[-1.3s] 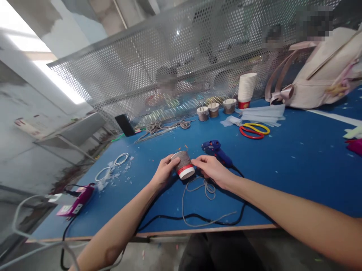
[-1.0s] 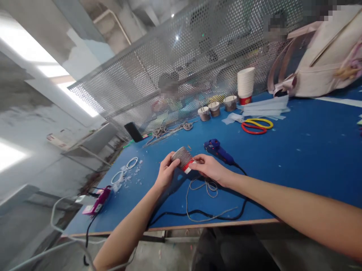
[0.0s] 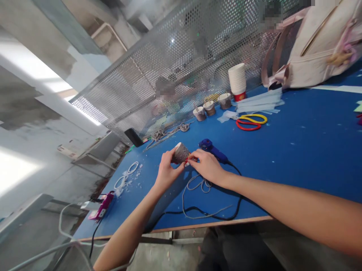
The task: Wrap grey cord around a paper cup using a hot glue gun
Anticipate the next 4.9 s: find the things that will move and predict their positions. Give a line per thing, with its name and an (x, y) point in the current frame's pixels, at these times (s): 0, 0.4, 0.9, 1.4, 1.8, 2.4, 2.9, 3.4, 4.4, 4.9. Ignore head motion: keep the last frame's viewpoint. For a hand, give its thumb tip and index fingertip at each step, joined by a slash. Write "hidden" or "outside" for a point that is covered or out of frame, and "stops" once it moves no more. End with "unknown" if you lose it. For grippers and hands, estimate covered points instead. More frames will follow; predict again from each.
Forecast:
paper cup wrapped in grey cord: (182, 154) (182, 155) (180, 156) (180, 157) (180, 157) (179, 157) (173, 155) (178, 157) stops
blue hot glue gun: (210, 148) (210, 148) (210, 148) (210, 148) (210, 148) (210, 148) (210, 148) (210, 145) (200, 164) (200, 166)
left hand: (186, 162)/(180, 147) (186, 162)/(182, 149) (184, 163)/(179, 153) (183, 163)/(178, 156) (186, 163)/(178, 158) (183, 162)/(175, 160) (173, 164)/(169, 157) (180, 164)/(174, 158) stops
right hand: (189, 161)/(187, 163) (189, 160)/(188, 162) (189, 160)/(188, 162) (189, 160)/(189, 161) (189, 160)/(189, 162) (189, 159)/(189, 161) (197, 130)/(198, 135) (209, 153)/(212, 150) (198, 169)/(205, 174) (200, 171)/(205, 174)

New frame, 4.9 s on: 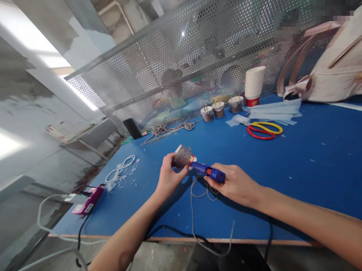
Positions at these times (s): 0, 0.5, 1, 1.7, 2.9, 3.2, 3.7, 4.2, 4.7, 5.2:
blue hot glue gun: (209, 172) (212, 166) (213, 165) (211, 167) (210, 169) (212, 164) (215, 160) (216, 159) (217, 156) (221, 152)
right hand: (208, 177)/(213, 181) (209, 171)/(215, 178) (209, 172)/(215, 178) (208, 173)/(215, 180) (207, 174)/(215, 181) (209, 171)/(215, 178) (211, 168)/(213, 177) (211, 166)/(219, 178) (212, 164)/(225, 175) (217, 156)/(221, 160)

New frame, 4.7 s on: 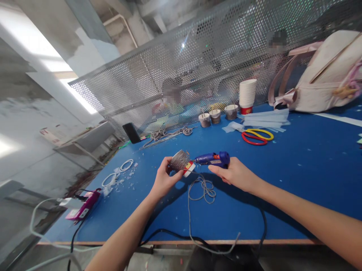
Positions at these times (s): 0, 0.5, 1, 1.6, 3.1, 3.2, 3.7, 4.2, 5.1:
paper cup wrapped in grey cord: (182, 162) (179, 161) (178, 160) (179, 162) (184, 167) (184, 167) (184, 168) stops
left hand: (184, 171)/(179, 164) (180, 169)/(174, 162) (178, 169)/(171, 162) (181, 172)/(175, 166) (188, 177)/(183, 170) (187, 176)/(183, 169) (187, 177)/(181, 171) stops
right hand: (209, 167)/(222, 177) (214, 160)/(218, 164) (218, 158)/(220, 153) (192, 174)/(191, 176) (195, 173)/(194, 177) (195, 174)/(194, 177) (194, 174)/(195, 177) (195, 173)/(195, 177) (195, 171)/(195, 175)

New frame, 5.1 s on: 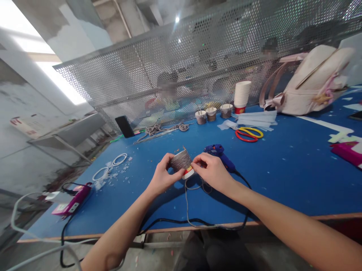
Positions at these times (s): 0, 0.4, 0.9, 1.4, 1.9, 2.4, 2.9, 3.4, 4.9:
paper cup wrapped in grey cord: (182, 163) (182, 162) (182, 163) (185, 158) (184, 156) (184, 159) (183, 161) (184, 162) (177, 157)
loose length of grey cord: (197, 187) (197, 187) (198, 187) (198, 185) (196, 183) (195, 185) (194, 185) (195, 186) (185, 190)
left hand: (183, 170)/(178, 164) (179, 166)/(175, 165) (177, 166)/(174, 170) (179, 163)/(182, 155) (180, 164)/(182, 160) (187, 168)/(185, 160) (186, 168)/(182, 161) (184, 170)/(183, 162) (179, 161)/(173, 159)
right hand: (193, 164)/(193, 167) (192, 164)/(192, 168) (189, 166)/(190, 162) (193, 161)/(191, 158) (196, 165)/(193, 167) (194, 165)/(192, 169) (194, 165)/(192, 169) (194, 166)/(194, 169) (211, 158)/(211, 160)

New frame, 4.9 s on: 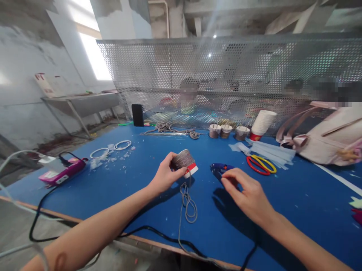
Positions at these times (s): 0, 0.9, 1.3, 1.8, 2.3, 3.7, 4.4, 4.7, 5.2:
paper cup wrapped in grey cord: (185, 163) (188, 164) (187, 162) (194, 154) (194, 155) stops
blue hot glue gun: (222, 171) (225, 172) (221, 172) (229, 167) (221, 176) (221, 176) (224, 167) (224, 168) (221, 171)
loose length of grey cord: (188, 203) (190, 200) (191, 194) (194, 185) (197, 185) stops
left hand: (186, 168)/(181, 164) (188, 169)/(184, 166) (187, 167)/(182, 165) (194, 160)/(190, 157) (193, 162)/(190, 158) stops
right hand: (223, 177)/(222, 180) (218, 176)/(221, 172) (223, 178)/(223, 177) (223, 171)/(221, 171) (216, 177)/(217, 181) (216, 179)/(218, 183) (220, 169)/(229, 180) (219, 170)/(229, 182) (215, 176)/(225, 182)

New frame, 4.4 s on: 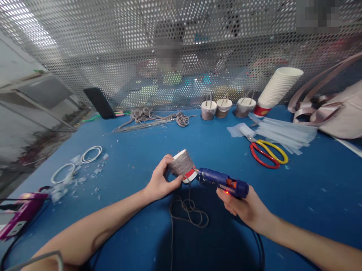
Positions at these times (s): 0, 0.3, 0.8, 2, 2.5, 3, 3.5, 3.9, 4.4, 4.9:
paper cup wrapped in grey cord: (183, 166) (184, 166) (185, 166) (184, 164) (184, 165) (183, 165) (177, 162) (176, 163) (179, 172) (178, 172)
blue hot glue gun: (223, 182) (223, 184) (218, 191) (223, 185) (222, 185) (229, 171) (214, 166) (221, 153) (222, 162) (222, 162)
loose length of grey cord: (189, 213) (189, 213) (189, 213) (189, 213) (189, 213) (189, 213) (187, 215) (185, 219) (185, 220) (182, 218)
left hand: (182, 175)/(176, 169) (182, 175)/(175, 169) (183, 175)/(177, 169) (182, 174)/(176, 169) (182, 174)/(177, 169) (181, 174)/(175, 169) (176, 172)/(169, 167) (176, 173)/(168, 169) (178, 182)/(171, 179) (178, 184)/(174, 184)
right hand: (217, 189)/(231, 203) (217, 192)/(230, 206) (212, 201)/(225, 208) (217, 193)/(228, 203) (216, 194)/(228, 201) (222, 178)/(232, 195) (217, 175)/(218, 167) (222, 163)/(217, 160) (200, 188)/(206, 176) (180, 194)/(186, 190)

